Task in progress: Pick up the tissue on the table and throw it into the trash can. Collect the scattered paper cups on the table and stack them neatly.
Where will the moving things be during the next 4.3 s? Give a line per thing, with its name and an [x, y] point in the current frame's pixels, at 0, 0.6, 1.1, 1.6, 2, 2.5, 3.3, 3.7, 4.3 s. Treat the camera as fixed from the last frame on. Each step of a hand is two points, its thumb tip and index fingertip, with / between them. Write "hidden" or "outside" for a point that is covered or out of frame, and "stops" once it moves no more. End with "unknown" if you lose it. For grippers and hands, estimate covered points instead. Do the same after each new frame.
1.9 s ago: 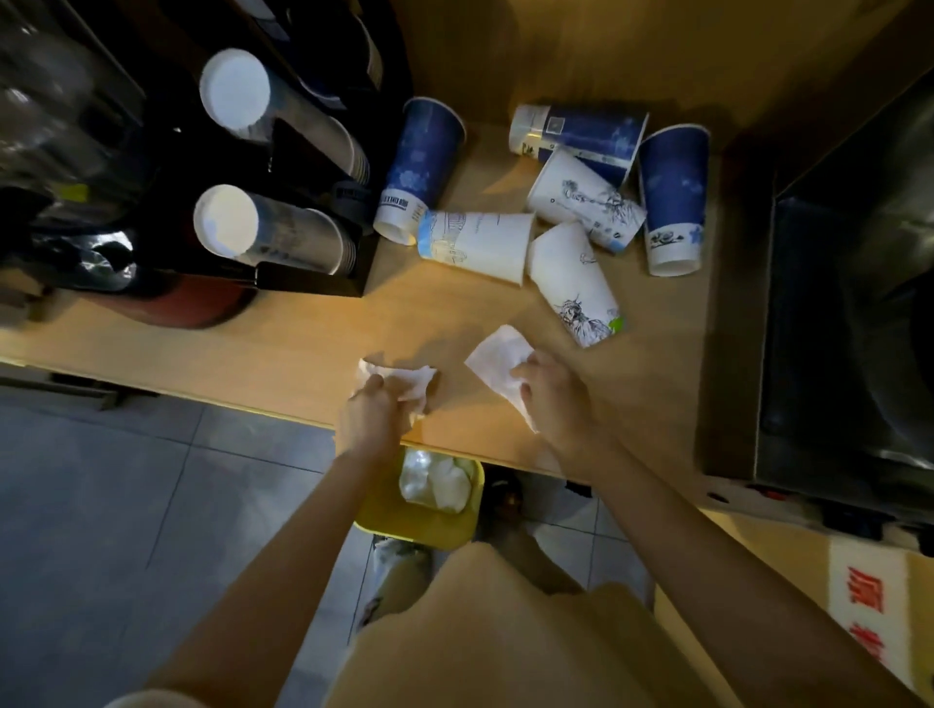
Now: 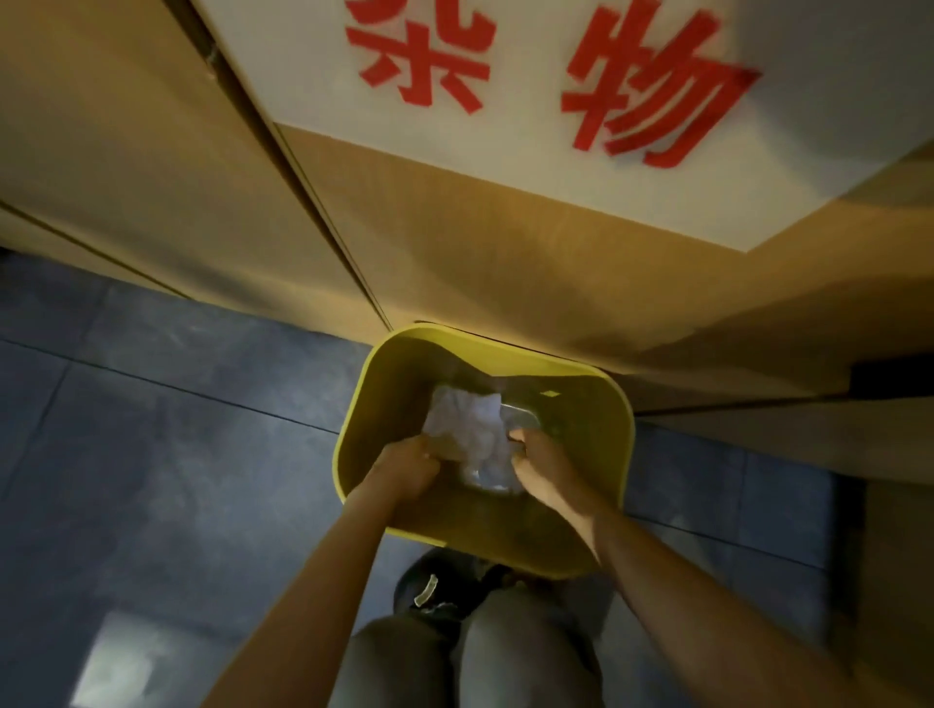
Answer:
flat white tissue: [483, 435] [500, 444] stops
left hand: [437, 455]/[437, 455] [574, 253]/[495, 318] unknown
right hand: [520, 446]/[512, 432] [817, 198]/[785, 314] unknown

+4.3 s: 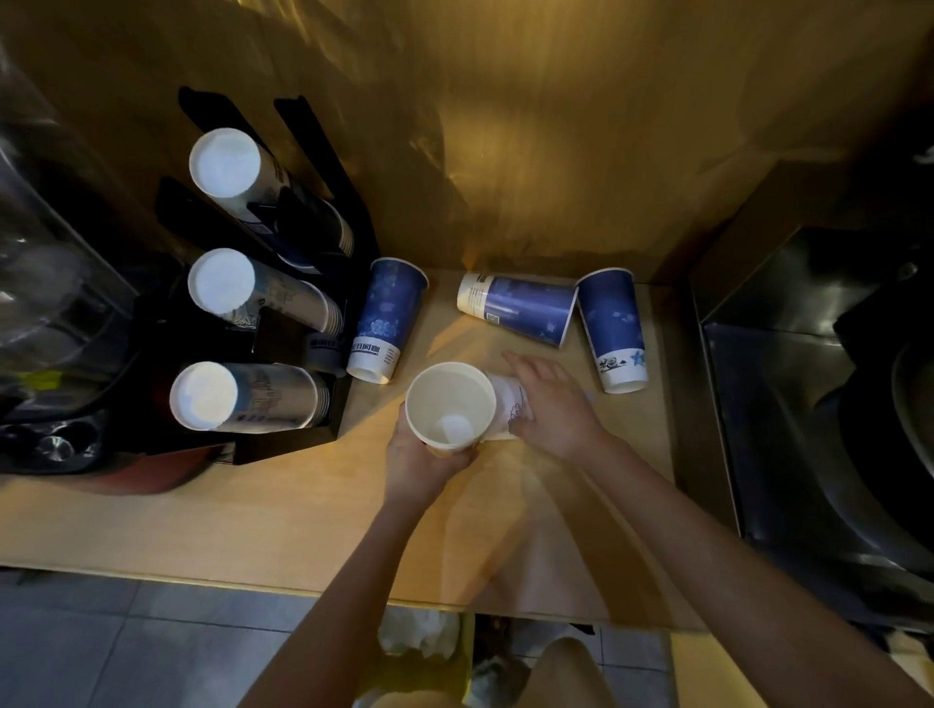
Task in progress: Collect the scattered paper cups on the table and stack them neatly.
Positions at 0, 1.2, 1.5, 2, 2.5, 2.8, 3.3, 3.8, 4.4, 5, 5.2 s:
white paper cup with light blue base: [450, 431] [443, 438] [446, 424] [385, 420] [390, 428] [385, 417] stops
white paper cup with ink drawing: [509, 406] [449, 386] [447, 400] [380, 397] stops
blue paper cup: [387, 318] [387, 318] [387, 318] [387, 318] [387, 318] [387, 318] [394, 307] [407, 308] [506, 354] [515, 420] [506, 432]
blue paper cup: [518, 307] [518, 307] [518, 307] [518, 307] [518, 307] [518, 307] [511, 304] [525, 304] [599, 245] [576, 335] [538, 375]
left hand: [483, 451]/[428, 393] [486, 448]/[436, 389] [479, 439]/[429, 392] [419, 432]/[368, 387] [321, 431]/[335, 387] [372, 302]/[371, 302] [426, 321]/[373, 291] [438, 313]/[399, 304] [532, 405]/[477, 336] [543, 460]/[497, 398] [542, 458]/[493, 394]
right hand: [507, 418]/[503, 352] [435, 436]/[469, 339] [436, 448]/[467, 354] [372, 444]/[395, 349] [394, 395]/[401, 354] [465, 314]/[454, 318] [533, 292]/[515, 315] [550, 305]/[538, 328] [651, 253]/[612, 275] [552, 357]/[620, 264] [511, 423]/[563, 325]

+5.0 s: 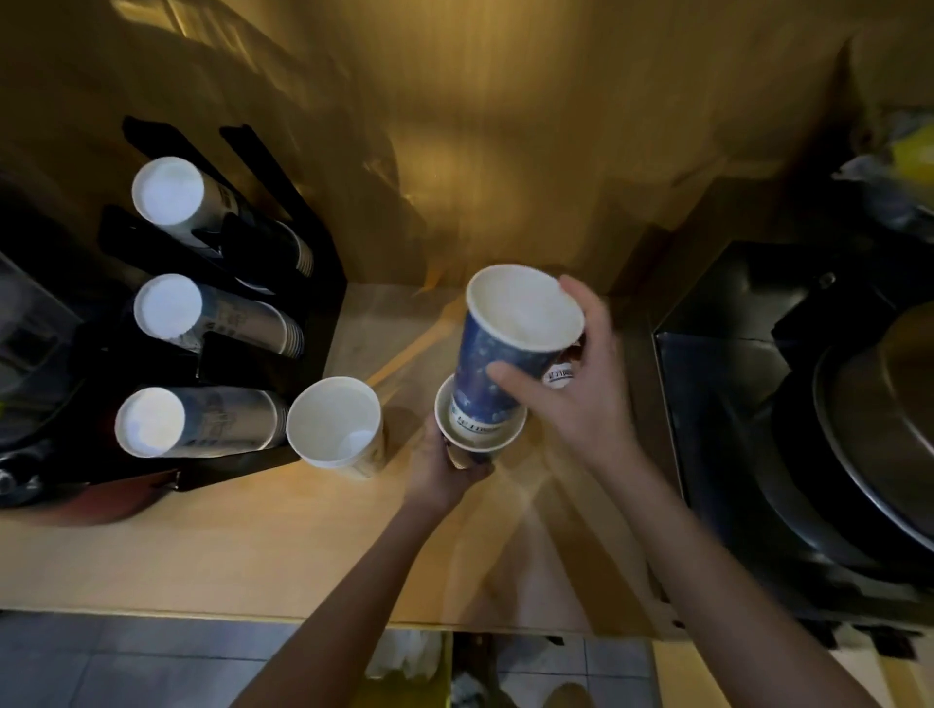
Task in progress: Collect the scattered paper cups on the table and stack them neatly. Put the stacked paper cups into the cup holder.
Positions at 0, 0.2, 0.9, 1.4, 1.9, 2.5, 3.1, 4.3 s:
blue paper cup: [479, 432] [471, 445] [476, 439] [477, 437] [473, 425] [476, 439] [482, 435] outside
blue paper cup: [508, 350] [476, 390] [482, 411] [482, 410] [472, 409] [478, 417] [485, 426] [60, 260]
blue paper cup: [562, 371] [562, 371] [513, 337] [520, 325] [575, 325] [481, 398] [485, 394] outside
left hand: [500, 472]/[457, 411] [500, 470]/[453, 408] [491, 471]/[449, 406] [490, 472]/[450, 411] [494, 473]/[451, 407] [491, 470]/[451, 407] [490, 474]/[454, 402] outside
right hand: [490, 372]/[555, 280] [456, 438]/[507, 339] [522, 376]/[556, 354] [539, 361]/[533, 369] [500, 420]/[511, 369] [469, 453]/[501, 336] [528, 366]/[511, 360] outside/[41, 125]

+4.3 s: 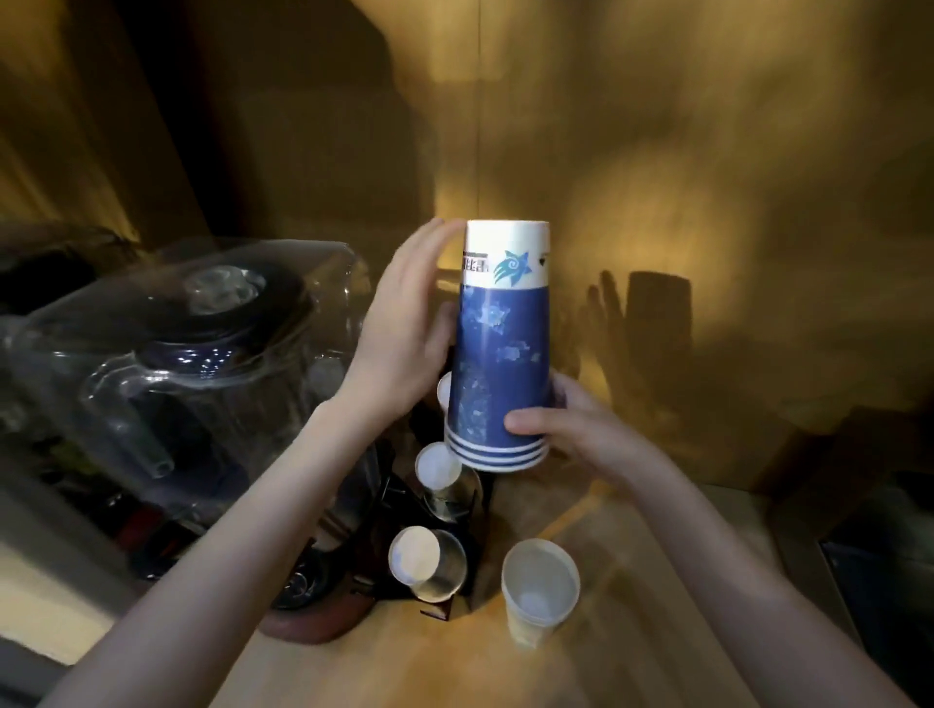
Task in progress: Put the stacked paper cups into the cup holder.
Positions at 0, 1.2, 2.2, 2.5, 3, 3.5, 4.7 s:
white paper cup with light blue base: [537, 601] [537, 601] [537, 601] [548, 591] [549, 609] [544, 523] [405, 542]
white paper cup with ink drawing: [540, 581] [540, 581] [540, 581] [551, 580] [553, 598] [549, 519] hidden
blue paper cup: [501, 343] [465, 376] [459, 398] stops
left hand: [455, 295]/[465, 224] [483, 389]/[464, 339] [504, 501]/[496, 487] [551, 606]/[531, 536] [563, 661]/[524, 550] [562, 575]/[533, 457] [407, 578]/[395, 494]
right hand: [502, 435]/[485, 379] [472, 416]/[474, 365] [559, 541]/[571, 534] [567, 590]/[576, 574] [576, 606]/[571, 608] [581, 510]/[541, 571] [402, 586]/[430, 511]

